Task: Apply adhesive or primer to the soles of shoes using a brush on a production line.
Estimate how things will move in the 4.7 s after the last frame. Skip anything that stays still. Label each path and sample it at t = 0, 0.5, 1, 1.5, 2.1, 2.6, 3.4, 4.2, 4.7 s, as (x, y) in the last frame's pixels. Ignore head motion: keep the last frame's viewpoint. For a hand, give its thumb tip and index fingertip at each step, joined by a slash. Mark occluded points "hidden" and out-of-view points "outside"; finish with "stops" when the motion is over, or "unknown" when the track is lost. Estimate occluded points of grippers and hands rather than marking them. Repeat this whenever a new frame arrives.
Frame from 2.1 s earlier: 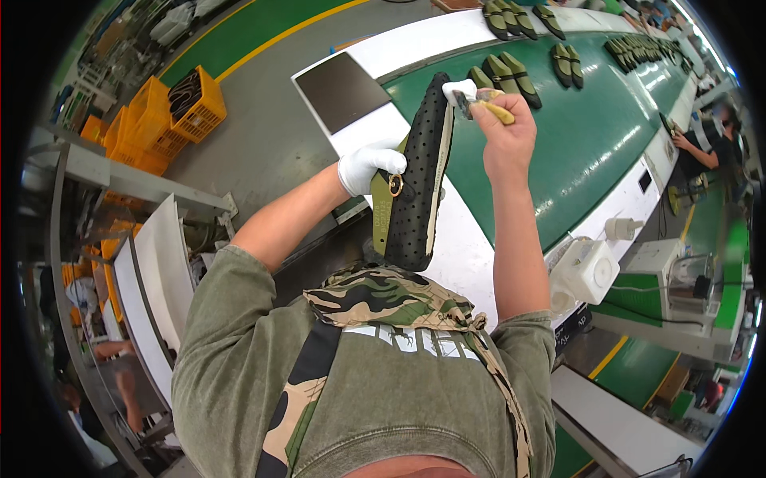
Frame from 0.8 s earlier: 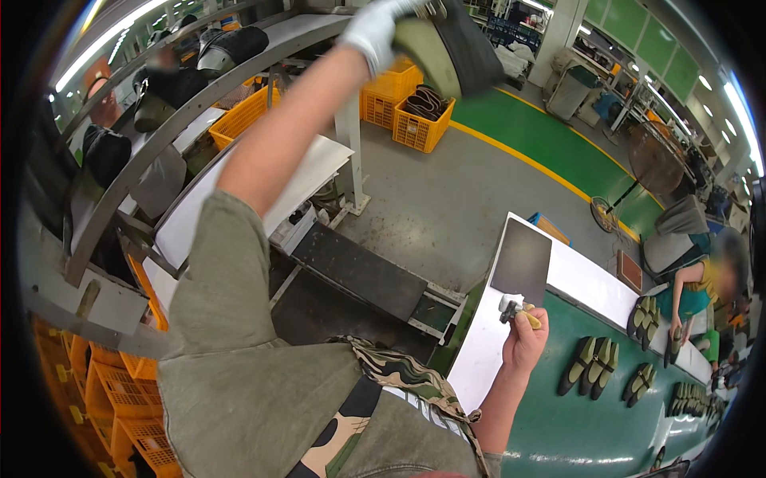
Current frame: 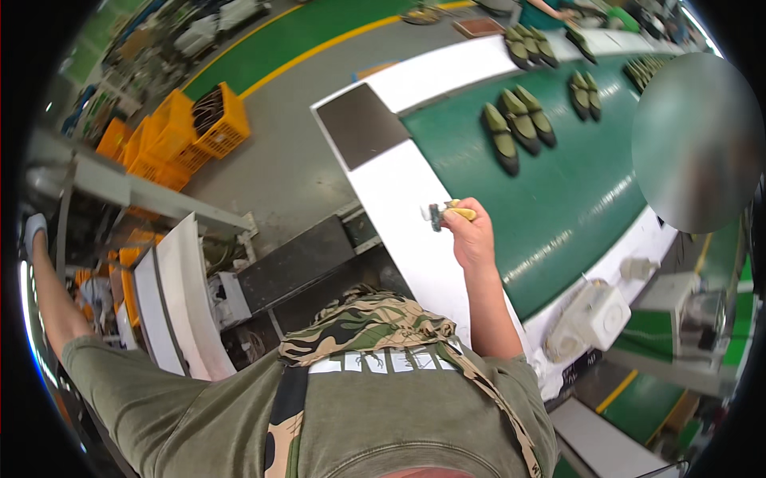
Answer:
yellow-handled brush with white pad: (446, 215) (528, 251) (531, 289) (543, 209) (550, 214) (572, 237) (522, 202) (301, 256) (255, 247)
black dotted shoe on green last: (500, 137) (500, 137) (497, 142) (507, 141) (513, 209) (524, 238) (449, 267) (254, 237) (211, 246)
left hand: (56, 179)/(55, 177) (426, 111)/(441, 95) (484, 139)/(493, 140) (497, 175)/(512, 148) (507, 231)/(531, 198) (504, 264)/(521, 226) (434, 265)/(463, 244) (261, 226)/(287, 214) (221, 241)/(238, 226)
right hand: (449, 212)/(456, 210) (530, 251)/(535, 253) (535, 291)/(535, 296) (549, 211)/(550, 217) (558, 212)/(560, 215) (575, 236)/(578, 238) (512, 213)/(525, 211) (306, 262)/(311, 253) (257, 248)/(260, 237)

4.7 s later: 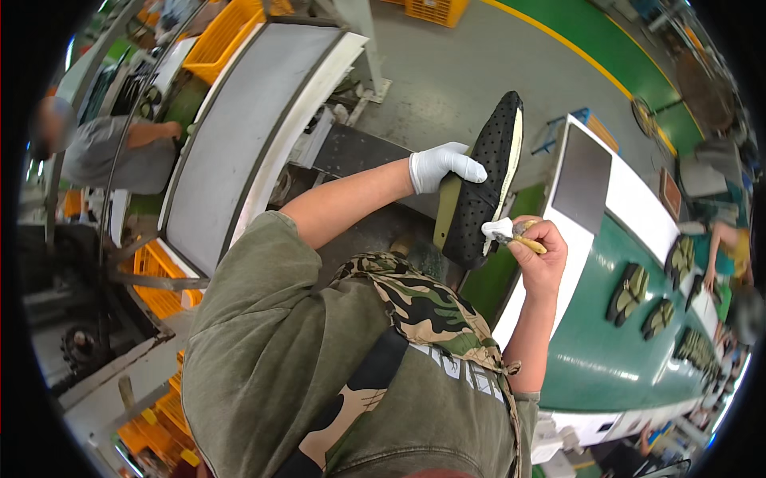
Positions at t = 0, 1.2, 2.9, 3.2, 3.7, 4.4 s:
yellow-handled brush with white pad: (511, 235) (567, 348) (499, 442) (481, 448) (571, 416) (606, 425)
black dotted shoe on green last: (621, 293) (621, 293) (597, 278) (604, 326) (587, 376) (580, 371)
left hand: (477, 173)/(495, 174) (310, 91)/(300, 83) (597, 282)/(605, 274) (609, 334)/(608, 332) (581, 400)/(598, 400) (562, 390)/(586, 384)
right hand: (513, 241)/(528, 238) (571, 350)/(572, 350) (497, 445)/(498, 446) (482, 447)/(476, 449) (572, 418)/(569, 420) (605, 428)/(605, 429)

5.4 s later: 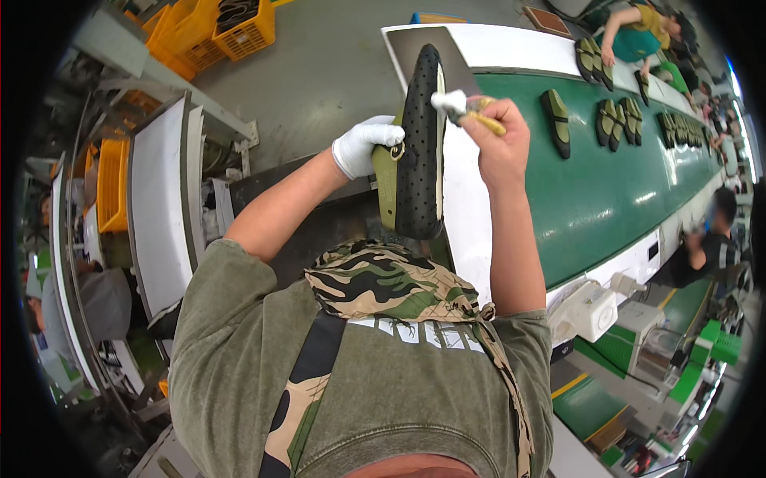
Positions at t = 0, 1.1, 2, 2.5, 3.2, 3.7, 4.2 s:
yellow-handled brush with white pad: (466, 114) (343, 96) (540, 277) (600, 332) (606, 322) stops
black dotted shoe on green last: (415, 146) (307, 128) (418, 142) (496, 199) (513, 236) (509, 230) (502, 217)
crumpled white cloth: (534, 340) (534, 340) (534, 340) (534, 340) (532, 339) (567, 293) (554, 258)
left hand: (400, 132)/(424, 134) (276, 113)/(299, 107) (405, 121)/(419, 130) (502, 178)/(509, 190) (519, 209)/(525, 224) (513, 199)/(518, 216) (506, 191)/(510, 203)
right hand: (464, 119)/(481, 118) (348, 100)/(360, 95) (535, 275)/(535, 277) (599, 329)/(594, 332) (521, 334)/(522, 344) (552, 299)/(568, 291) (540, 263)/(549, 259)

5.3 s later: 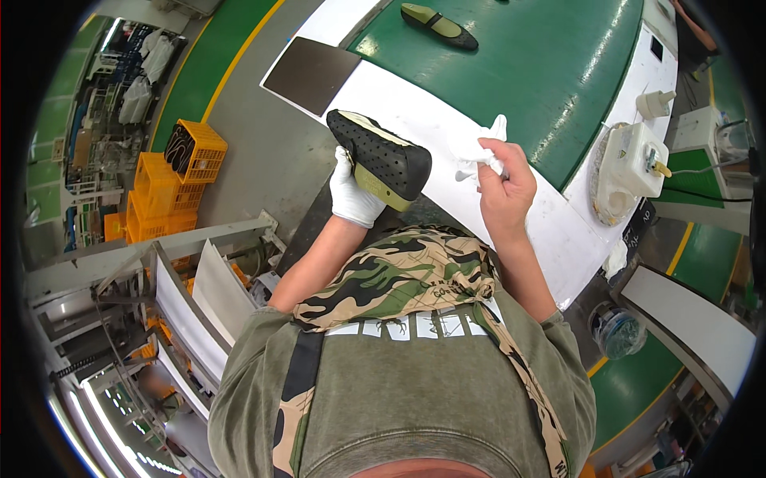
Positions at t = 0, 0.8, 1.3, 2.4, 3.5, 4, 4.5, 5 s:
black dotted shoe on green last: (381, 158) (351, 157) (336, 162) (316, 179) (335, 177) (324, 169) (174, 242) (172, 386)
crumpled white cloth: (483, 155) (435, 172) (427, 174) (420, 182) (502, 180) (565, 230) stops
left hand: (338, 149)/(373, 132) (321, 169)/(341, 141) (314, 182)/(332, 139) (323, 206)/(314, 164) (297, 189)/(328, 158) (283, 179)/(316, 151) (155, 271)/(158, 246) (161, 390)/(164, 370)
right hand: (482, 162)/(483, 145) (431, 170)/(433, 158) (433, 151)/(435, 142) (417, 176)/(423, 164) (498, 173)/(509, 167) (564, 240)/(576, 225) (470, 177)/(471, 171) (447, 169)/(454, 166)

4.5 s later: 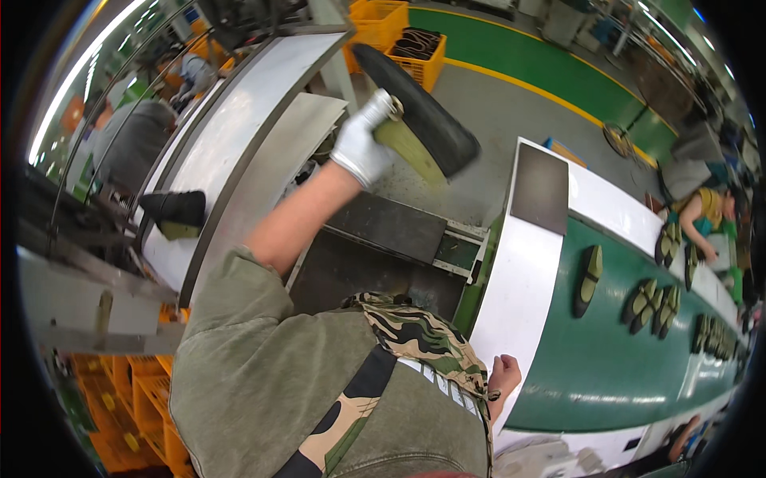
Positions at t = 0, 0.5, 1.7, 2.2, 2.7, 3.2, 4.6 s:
yellow-handled brush with white pad: outside outside outside outside (575, 448) (604, 400) (626, 393)
black dotted shoe on green last: (419, 117) (197, 100) hidden hidden hidden hidden hidden
black dotted shoe on green last: (588, 281) (588, 281) (588, 293) (594, 295) (624, 349) (625, 375) (616, 369)
left hand: (382, 92)/(404, 90) (189, 85)/(214, 86) (576, 267)/(593, 284) (579, 279)/(590, 279) (598, 354)/(615, 346) (612, 386)/(622, 388) (595, 373)/(626, 369)
right hand: (498, 359)/(501, 357) (502, 341)/(505, 345) outside outside (570, 452)/(567, 454) (603, 399)/(598, 406) (627, 393)/(626, 398)

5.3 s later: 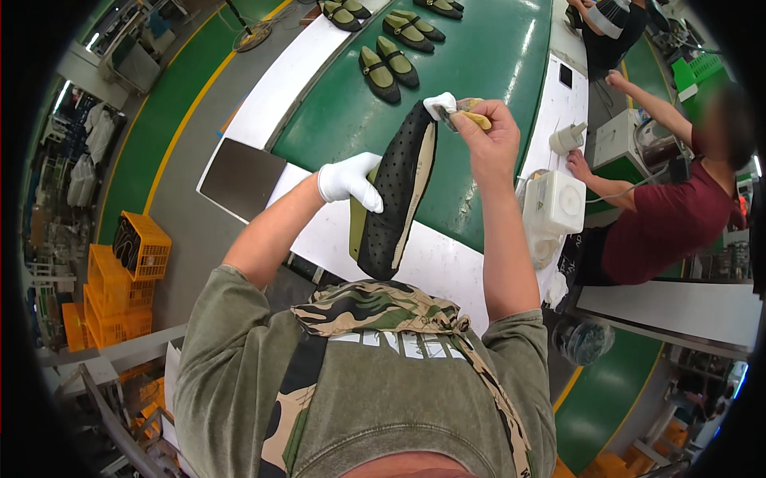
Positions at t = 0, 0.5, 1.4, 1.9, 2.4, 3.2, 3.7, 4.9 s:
yellow-handled brush with white pad: (456, 114) (433, 149) (410, 276) (354, 272) (282, 259) (357, 225) (496, 229) (550, 246)
black dotted shoe on green last: (395, 191) (386, 204) (356, 231) (308, 247) (169, 314) hidden hidden hidden
left hand: (379, 209)/(406, 185) (367, 204)/(400, 187) (341, 230)/(365, 207) (296, 246)/(317, 222) (163, 323)/(158, 291) unknown
right hand: (455, 119)/(468, 117) (433, 153)/(445, 149) (415, 277)/(426, 261) (363, 267)/(371, 254) (289, 254)/(291, 241) (357, 220)/(362, 213) (501, 225)/(502, 228) (548, 253)/(550, 251)

